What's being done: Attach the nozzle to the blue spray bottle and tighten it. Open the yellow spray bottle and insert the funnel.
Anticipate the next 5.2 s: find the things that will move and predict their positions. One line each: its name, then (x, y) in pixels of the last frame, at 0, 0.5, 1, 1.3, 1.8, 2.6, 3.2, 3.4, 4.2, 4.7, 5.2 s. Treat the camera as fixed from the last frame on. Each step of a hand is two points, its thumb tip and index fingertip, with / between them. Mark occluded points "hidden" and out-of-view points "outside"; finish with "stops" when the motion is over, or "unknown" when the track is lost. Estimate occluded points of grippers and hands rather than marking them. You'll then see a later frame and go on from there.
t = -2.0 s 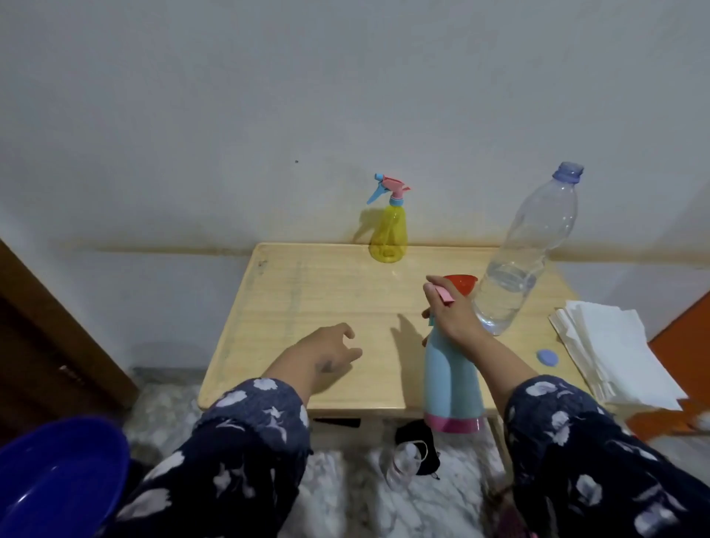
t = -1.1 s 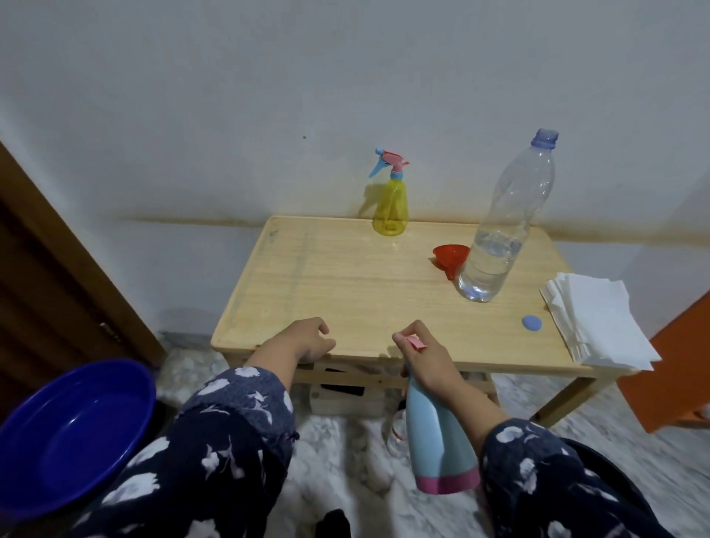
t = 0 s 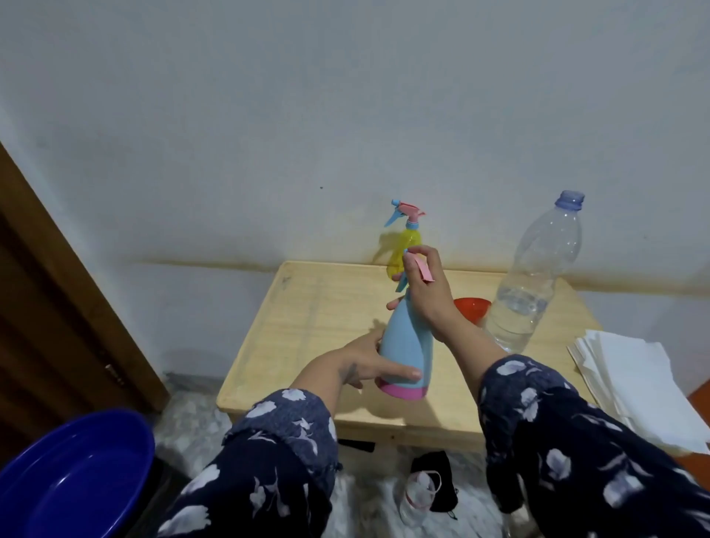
light blue spray bottle: (407, 338) (358, 254) (355, 248) stops
yellow translucent spray bottle: (404, 249) (404, 249) (404, 249) (404, 249) (404, 249) (405, 263) (391, 280) (387, 285) (403, 279) (396, 268) (358, 301)
pink and blue spray nozzle with tube: (409, 212) (409, 212) (409, 212) (409, 212) (409, 212) (408, 209) (390, 212) (390, 213) (410, 205) (406, 192) (431, 192)
left hand: (420, 370)/(401, 338) (376, 277)/(353, 258) (357, 266)/(342, 240) (355, 268)/(342, 241) (370, 271)/(358, 262) (415, 265)/(391, 238) (406, 273)/(384, 251) (402, 276)/(376, 252) (422, 270)/(394, 245) (413, 261)/(386, 231) (373, 305)/(357, 269)
right hand: (402, 253)/(405, 249) (344, 248)/(359, 236) (348, 249)/(357, 230) (348, 249)/(360, 231) (383, 255)/(386, 248) (400, 220)/(415, 200) (386, 224)/(396, 194) (380, 224)/(396, 198) (397, 220)/(405, 216) (398, 202)/(396, 207) (425, 207)/(423, 209)

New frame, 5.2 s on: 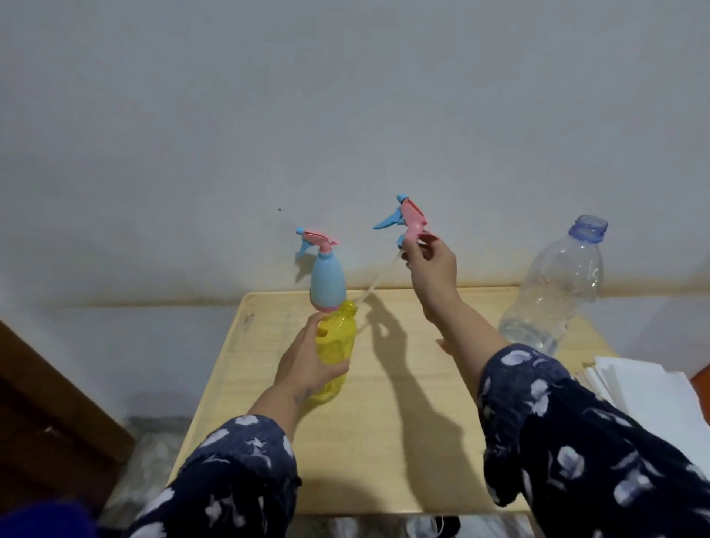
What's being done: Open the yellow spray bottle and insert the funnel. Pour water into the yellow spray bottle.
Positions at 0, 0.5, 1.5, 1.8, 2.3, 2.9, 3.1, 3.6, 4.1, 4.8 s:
yellow translucent spray bottle: (333, 351) (307, 353) (343, 328) (341, 322) (347, 337) (369, 360) (370, 376) (370, 379) stops
pink and blue spray nozzle with tube: (410, 217) (424, 293) (407, 359) stops
red plastic funnel: (473, 341) (473, 341) (445, 336) (438, 335) (397, 266) (377, 293) (376, 310) (369, 325) stops
large clear plastic water bottle: (556, 288) (556, 288) (556, 288) (556, 288) (556, 288) (556, 288) (556, 288) (556, 288) (548, 309) (505, 374)
left hand: (351, 360)/(328, 315) (325, 362)/(294, 320) (361, 335)/(331, 297) (358, 332)/(330, 294) (367, 346)/(341, 305) (393, 363)/(357, 320) (396, 380)/(358, 339) (392, 386)/(342, 349) (392, 388)/(345, 345) (390, 372)/(351, 339)
right hand: (405, 238)/(404, 240) (417, 295)/(407, 295) (441, 333)/(476, 309) (428, 334)/(466, 313) (380, 270)/(425, 247) (363, 300)/(404, 267) (368, 328)/(411, 286) (497, 344)/(574, 307) (513, 310)/(608, 278) (469, 372)/(477, 274)

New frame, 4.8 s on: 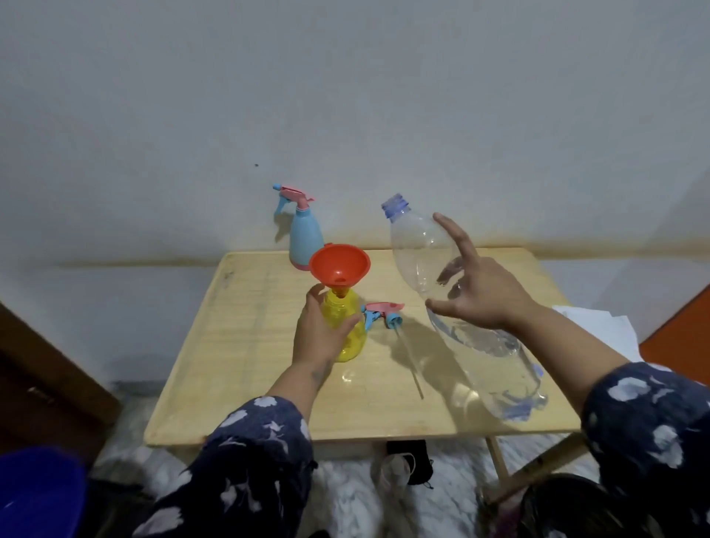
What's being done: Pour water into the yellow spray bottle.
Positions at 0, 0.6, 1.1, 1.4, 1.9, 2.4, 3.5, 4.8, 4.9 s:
large clear plastic water bottle: (460, 305) (482, 334) (495, 336) (494, 335) (492, 331) (492, 330) (475, 289) (512, 243) (511, 237)
left hand: (360, 314)/(325, 286) (357, 326)/(326, 290) (356, 325)/(326, 291) (356, 326)/(326, 292) (356, 326)/(327, 293) (355, 326)/(326, 292) (355, 326)/(323, 293) (357, 326)/(328, 302) (358, 326)/(329, 300)
right hand: (428, 305)/(437, 212) (429, 330)/(396, 241) (440, 334)/(394, 252) (440, 334)/(391, 254) (439, 332)/(388, 251) (441, 332)/(387, 251) (446, 282)/(490, 196) (471, 264)/(543, 221) (447, 279)/(511, 238)

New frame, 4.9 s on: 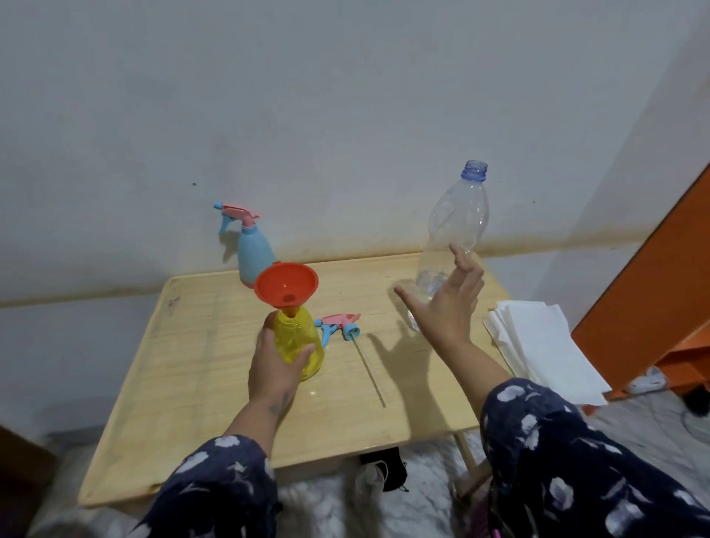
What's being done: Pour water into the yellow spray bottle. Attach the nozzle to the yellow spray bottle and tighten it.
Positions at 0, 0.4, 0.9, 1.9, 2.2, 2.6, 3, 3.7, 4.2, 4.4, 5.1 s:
yellow translucent spray bottle: (298, 343) (295, 340) (292, 344) (295, 336) (296, 338) (295, 337) (296, 333) (278, 337) (282, 342) (289, 315) (284, 262)
pink and blue spray nozzle with tube: (338, 322) (338, 322) (338, 322) (338, 322) (338, 322) (338, 322) (332, 321) (321, 164) (314, 146) (303, 169) (266, 161)
red plastic funnel: (286, 286) (284, 286) (287, 283) (348, 274) (371, 292) (364, 299) stops
left hand: (313, 342)/(281, 319) (309, 346)/(272, 312) (308, 348)/(276, 306) (310, 348)/(274, 308) (308, 349)/(277, 309) (310, 349)/(279, 310) (315, 347)/(278, 302) (295, 342)/(273, 288) (303, 342)/(281, 284) (309, 315)/(281, 260) (301, 254)/(269, 207)
right hand: (395, 287)/(448, 244) (258, 312)/(310, 254) (257, 302)/(306, 257) (318, 274)/(365, 251) (344, 287)/(389, 280) (352, 289)/(383, 260) (342, 321)/(338, 308) (315, 177)/(333, 159) (309, 159)/(328, 137) (296, 183)/(318, 162) (278, 192)/(287, 160)

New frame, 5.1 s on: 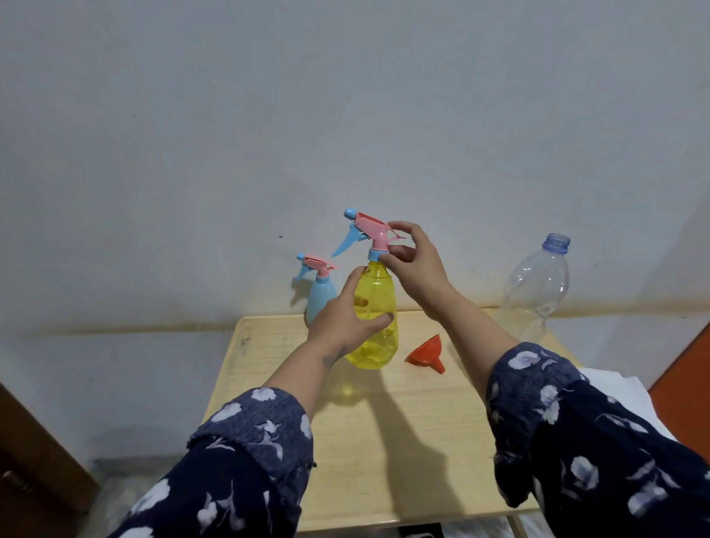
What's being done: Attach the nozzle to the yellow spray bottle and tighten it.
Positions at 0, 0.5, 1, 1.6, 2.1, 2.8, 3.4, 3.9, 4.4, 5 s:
yellow translucent spray bottle: (374, 316) (372, 320) (371, 331) (371, 342) (371, 347) (363, 356) (379, 398) outside outside outside
pink and blue spray nozzle with tube: (371, 227) (378, 231) (381, 251) (384, 266) (384, 271) (362, 276) (391, 310) (471, 444) (551, 521) (435, 536)
left hand: (392, 310)/(362, 265) (391, 315)/(364, 266) (391, 328)/(361, 277) (388, 340)/(357, 289) (390, 344)/(357, 293) (386, 355)/(345, 305) (397, 411)/(363, 345) (335, 465)/(333, 443) (356, 520)/(353, 493) outside/(309, 510)
right hand: (379, 254)/(388, 227) (374, 261)/(374, 213) (371, 264)/(372, 230) (361, 287)/(367, 251) (362, 284)/(368, 253) (357, 293)/(355, 255) (373, 299)/(402, 271) (445, 417)/(442, 417) (513, 475)/(506, 482) (402, 494)/(393, 486)

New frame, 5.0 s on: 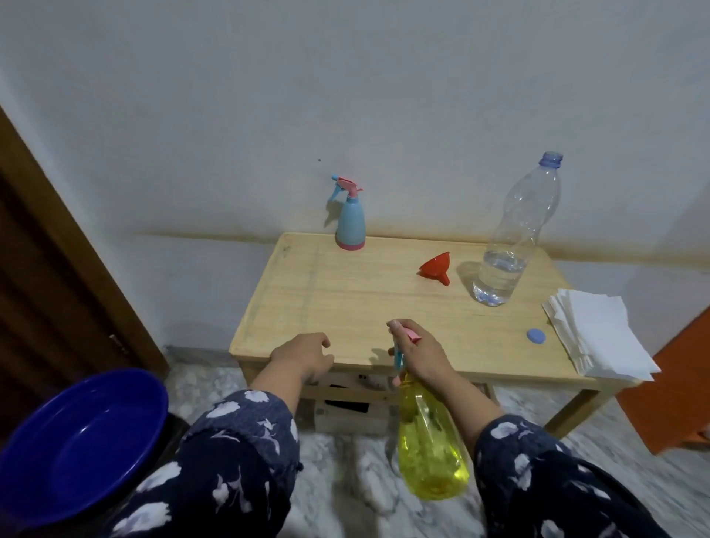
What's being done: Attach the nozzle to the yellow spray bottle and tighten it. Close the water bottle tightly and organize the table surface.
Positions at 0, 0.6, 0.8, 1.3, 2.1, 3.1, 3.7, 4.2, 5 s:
yellow translucent spray bottle: (428, 440) (401, 404) (404, 353) (400, 256) (394, 227) stops
pink and blue spray nozzle with tube: (408, 336) (392, 307) (408, 263) (399, 188) (395, 183) stops
small blue bottle cap: (536, 335) (536, 335) (536, 335) hidden hidden hidden (537, 329) (575, 194) (558, 152)
left hand: (330, 351)/(327, 341) (337, 339)/(329, 339) (388, 319)/(373, 319) (412, 255)/(391, 244) (394, 235)/(384, 218) (488, 198)/(480, 195) (551, 208)/(523, 170) stops
right hand: (391, 321)/(387, 325) (375, 292)/(370, 296) (393, 249)/(388, 249) (389, 202)/(399, 206) (385, 208)/(399, 202) (494, 289)/(483, 286) (534, 330)/(524, 329) (568, 194)/(570, 186) (539, 154)/(553, 161)

